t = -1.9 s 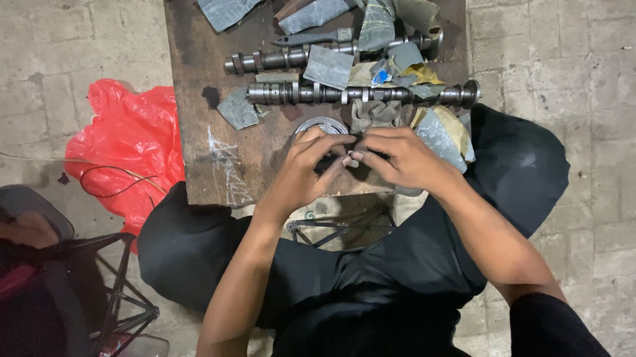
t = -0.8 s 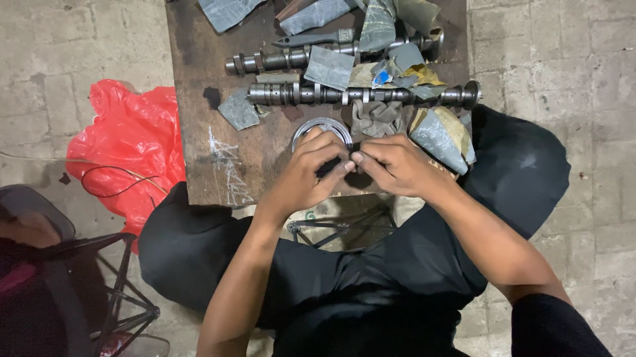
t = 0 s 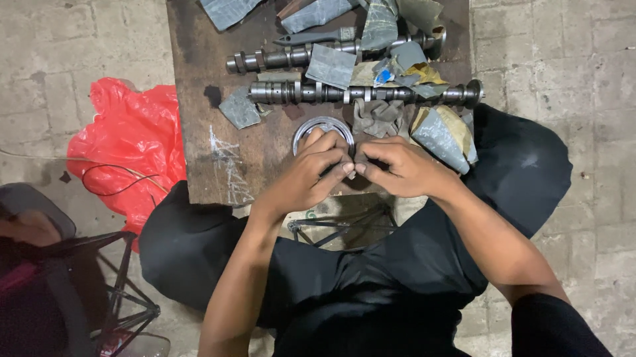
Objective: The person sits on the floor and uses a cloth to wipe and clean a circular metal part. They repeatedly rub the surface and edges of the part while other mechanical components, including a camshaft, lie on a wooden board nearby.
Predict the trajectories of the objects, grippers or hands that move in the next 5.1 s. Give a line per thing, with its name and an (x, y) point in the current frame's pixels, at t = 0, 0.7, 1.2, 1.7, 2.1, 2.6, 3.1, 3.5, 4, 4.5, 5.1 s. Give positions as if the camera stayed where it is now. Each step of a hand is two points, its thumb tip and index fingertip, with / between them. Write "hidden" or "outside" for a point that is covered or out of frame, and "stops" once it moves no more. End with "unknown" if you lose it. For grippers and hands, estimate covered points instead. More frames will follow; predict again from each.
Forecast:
small folded piece of gray sandpaper: (353, 172) (352, 164) (349, 168) (349, 169) (351, 162) (349, 160) (346, 151) (345, 146) (356, 142) (360, 155) (344, 164)
left hand: (351, 166)/(344, 174) (352, 170)/(346, 173) (350, 179)/(344, 182) (346, 167)/(346, 174) (348, 169)/(348, 171) (345, 169)/(341, 175) (349, 170)/(345, 172) (347, 162)/(351, 159) (347, 150)/(350, 150) (332, 174)/(336, 126) (332, 185)/(322, 111)
right hand: (363, 160)/(363, 171) (364, 157)/(375, 170) (363, 151)/(371, 175) (358, 157)/(371, 173) (357, 155)/(375, 172) (357, 157)/(367, 163) (356, 153)/(374, 168) (356, 142)/(377, 165) (354, 147)/(353, 142) (366, 147)/(366, 142) (350, 169)/(352, 174)

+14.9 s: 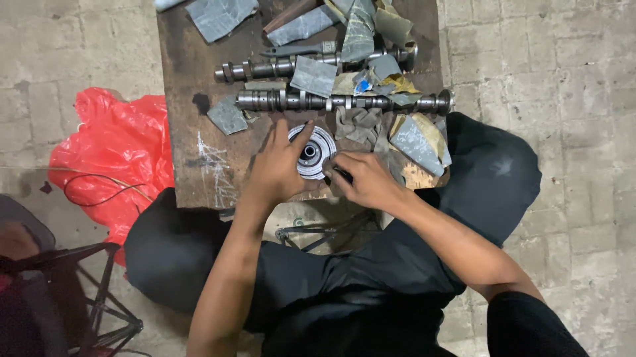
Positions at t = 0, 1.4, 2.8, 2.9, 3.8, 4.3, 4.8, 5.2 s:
small folded piece of gray sandpaper: (328, 166) (331, 165) (332, 170) (344, 156) (338, 141) (338, 149) stops
right hand: (332, 172)/(334, 173) (335, 173)/(340, 175) (338, 175)/(340, 174) (344, 164)/(348, 162) (339, 147)/(339, 147) (340, 154)/(339, 156) (333, 151)/(343, 159) (335, 152)/(341, 156)

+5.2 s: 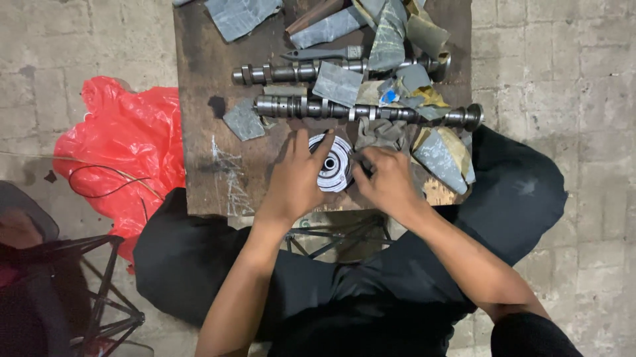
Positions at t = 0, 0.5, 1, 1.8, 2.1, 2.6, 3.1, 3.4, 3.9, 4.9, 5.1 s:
small folded piece of gray sandpaper: (356, 156) (353, 148) (351, 148) (358, 160) (364, 154) (356, 157) (355, 160) (352, 158) (353, 154) (339, 150) hidden
left hand: (334, 196)/(330, 136) (332, 199)/(331, 138) (336, 198)/(326, 126) (331, 196)/(327, 122) (325, 187)/(330, 121) (344, 201)/(332, 129) (345, 202)/(336, 136) (346, 200)/(336, 137) (340, 203)/(335, 127) (343, 203)/(341, 122) (341, 201)/(334, 118)
right hand: (356, 162)/(363, 166) (352, 156)/(359, 156) (349, 154)/(355, 155) (360, 169)/(367, 176) (362, 162)/(367, 162) (359, 163)/(358, 164) (363, 170)/(360, 167) (357, 170)/(354, 164) (358, 164)/(357, 162) (348, 151)/(351, 157) (340, 147)/(343, 155)

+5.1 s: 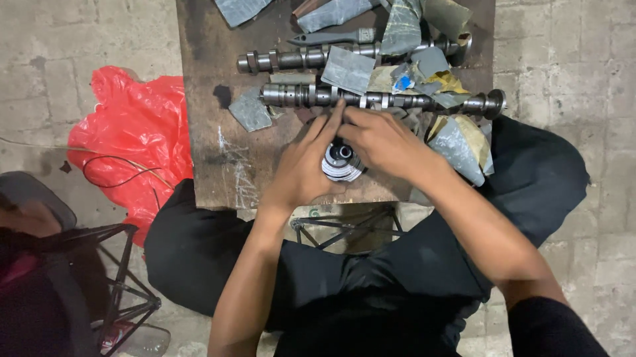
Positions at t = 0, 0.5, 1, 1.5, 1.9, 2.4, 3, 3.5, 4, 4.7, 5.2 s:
small folded piece of gray sandpaper: hidden hidden hidden hidden (338, 126) (338, 124) (356, 136) (350, 139) (356, 150) (363, 164) (357, 167)
left hand: (351, 190)/(344, 102) (346, 190)/(328, 97) (344, 186)/(323, 93) (346, 188)/(318, 94) (350, 188)/(320, 91) (349, 186)/(317, 92) (349, 188)/(326, 88) (344, 186)/(326, 91) (350, 185)/(328, 92) (346, 187)/(346, 109) (344, 190)/(347, 116)
right hand: (350, 133)/(353, 142) (346, 137)/(351, 143) (343, 140)/(348, 141) (343, 140)/(337, 140) (347, 139)/(348, 134) (345, 142)/(348, 135) (361, 156)/(359, 142) (364, 150)/(342, 136) (375, 150)/(347, 145) (373, 173)/(367, 170) (360, 172)/(359, 174)

